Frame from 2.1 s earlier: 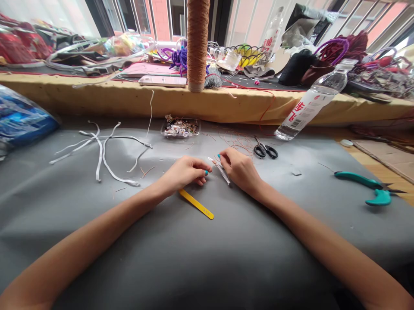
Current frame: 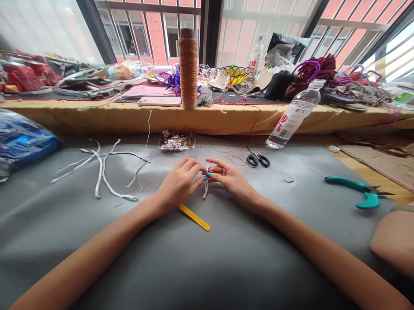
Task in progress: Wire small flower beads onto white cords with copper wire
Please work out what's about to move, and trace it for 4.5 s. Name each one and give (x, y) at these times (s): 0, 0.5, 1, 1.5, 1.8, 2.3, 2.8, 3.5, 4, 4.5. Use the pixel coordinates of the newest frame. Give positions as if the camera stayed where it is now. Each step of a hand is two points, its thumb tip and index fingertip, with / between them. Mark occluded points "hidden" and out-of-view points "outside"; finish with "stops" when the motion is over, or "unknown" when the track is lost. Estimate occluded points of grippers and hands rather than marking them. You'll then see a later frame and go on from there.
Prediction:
white cord bundle wrapped with copper wire: (206, 183) (206, 184) (206, 187) (207, 179) (207, 180) (205, 178) (204, 176) (207, 182) (193, 182) (194, 188)
left hand: (202, 175)/(204, 171) (201, 177)/(203, 174) (201, 177)/(202, 176) (200, 174)/(199, 170) (201, 175)/(200, 173) (201, 176)/(200, 173) (200, 176)/(201, 175) (199, 174)/(203, 176) (200, 166)/(195, 178) (203, 170)/(199, 179)
right hand: (207, 175)/(204, 160) (205, 183)/(201, 160) (205, 185)/(199, 162) (204, 178)/(203, 180) (204, 181)/(206, 183) (205, 181)/(207, 185) (207, 179)/(207, 181) (214, 164)/(208, 170) (205, 181)/(202, 185) (206, 188)/(208, 195)

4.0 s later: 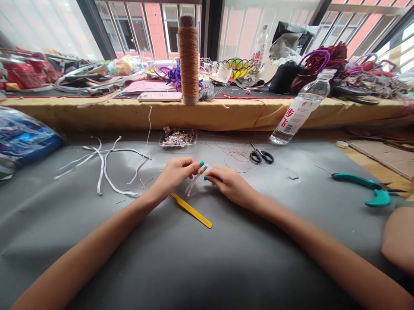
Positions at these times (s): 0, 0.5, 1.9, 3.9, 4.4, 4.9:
white cord bundle wrapped with copper wire: (196, 179) (197, 185) (205, 185) (197, 185) (195, 172) (194, 168)
left hand: (203, 163)/(198, 175) (205, 167)/(202, 176) (204, 169)/(205, 170) (203, 172)/(204, 169) (191, 155)/(194, 154) (191, 157)/(194, 152)
right hand: (207, 178)/(204, 183) (208, 185)/(211, 192) (208, 169)/(209, 181) unknown

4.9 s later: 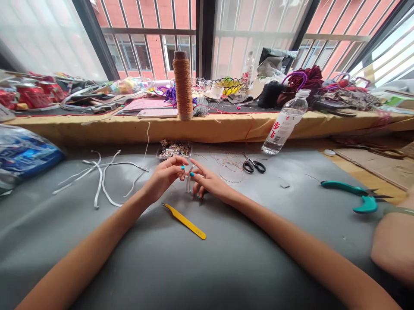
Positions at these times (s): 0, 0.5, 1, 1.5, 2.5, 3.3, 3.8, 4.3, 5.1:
white cord bundle wrapped with copper wire: (188, 179) (188, 174) (184, 179) (188, 180) (191, 175) (189, 184) (191, 188) (194, 190) (198, 182)
left hand: (185, 169)/(188, 164) (187, 173)/(190, 166) (185, 171)/(191, 168) (189, 175)/(192, 174) (187, 173)/(188, 174) (189, 178)/(188, 181) (186, 173)/(183, 181) (196, 173)/(187, 182) (186, 175)/(188, 182)
right hand: (190, 173)/(189, 160) (193, 177)/(187, 181) (194, 180)/(190, 187) (196, 176)/(195, 184) (196, 180)/(189, 183) (197, 171)/(197, 167) (194, 184)/(187, 180) (191, 185)/(188, 194) (187, 195)/(192, 202)

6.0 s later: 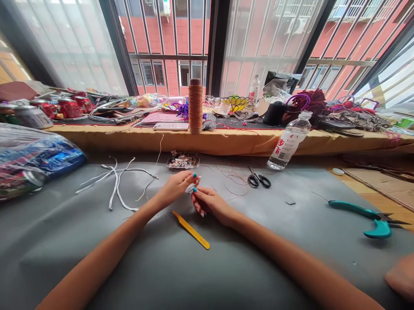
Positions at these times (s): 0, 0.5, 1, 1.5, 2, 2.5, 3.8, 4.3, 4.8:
white cord bundle wrapped with copper wire: (192, 186) (195, 180) (195, 179) (197, 182) (196, 184) (196, 184) (196, 173) (191, 174) (192, 176)
small black scissors: (257, 179) (257, 179) (257, 179) (257, 179) (257, 179) (257, 179) (260, 171) (247, 147) (205, 189)
left hand: (195, 175)/(197, 180) (196, 187)/(199, 192) (194, 182)/(196, 190) (194, 182)/(202, 182) (195, 184)/(201, 189) (196, 184)/(202, 186) (195, 175)/(195, 178) (194, 176)/(193, 169) (192, 174)/(192, 174)
right hand: (192, 189)/(194, 201) (195, 187)/(195, 198) (203, 186)/(197, 190) (203, 190)/(204, 199) (200, 197)/(200, 204) (201, 197)/(203, 204) (257, 175)/(261, 171) (242, 152)/(243, 143) (195, 194)/(197, 190)

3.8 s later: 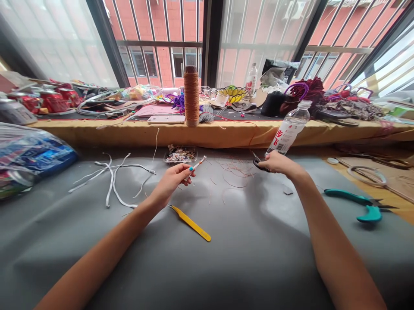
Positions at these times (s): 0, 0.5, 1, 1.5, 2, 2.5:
small black scissors: (260, 163) (248, 138) (205, 182) (205, 183) (205, 183) (213, 177)
left hand: (195, 169)/(194, 172) (194, 169)/(192, 163) (192, 168)/(192, 167) (198, 173)/(196, 174) stops
right hand: (256, 167)/(261, 162) (243, 144)/(243, 134) (196, 187)/(197, 183) (196, 186)/(197, 185) (196, 186)/(196, 185) (201, 180)/(205, 180)

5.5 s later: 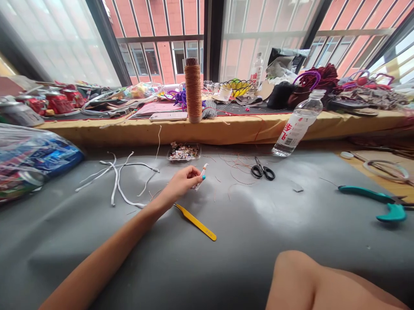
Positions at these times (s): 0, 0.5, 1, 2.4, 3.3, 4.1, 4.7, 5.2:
white cord bundle wrapped with copper wire: (202, 176) (201, 173) (201, 172) (193, 171) stops
yellow tweezers: (196, 222) (196, 222) (196, 222) (194, 213) (208, 184) (211, 184) (209, 181) (208, 182)
left hand: (206, 178)/(201, 178) (205, 176)/(199, 177) (207, 175)/(202, 180) (199, 172)/(199, 173) stops

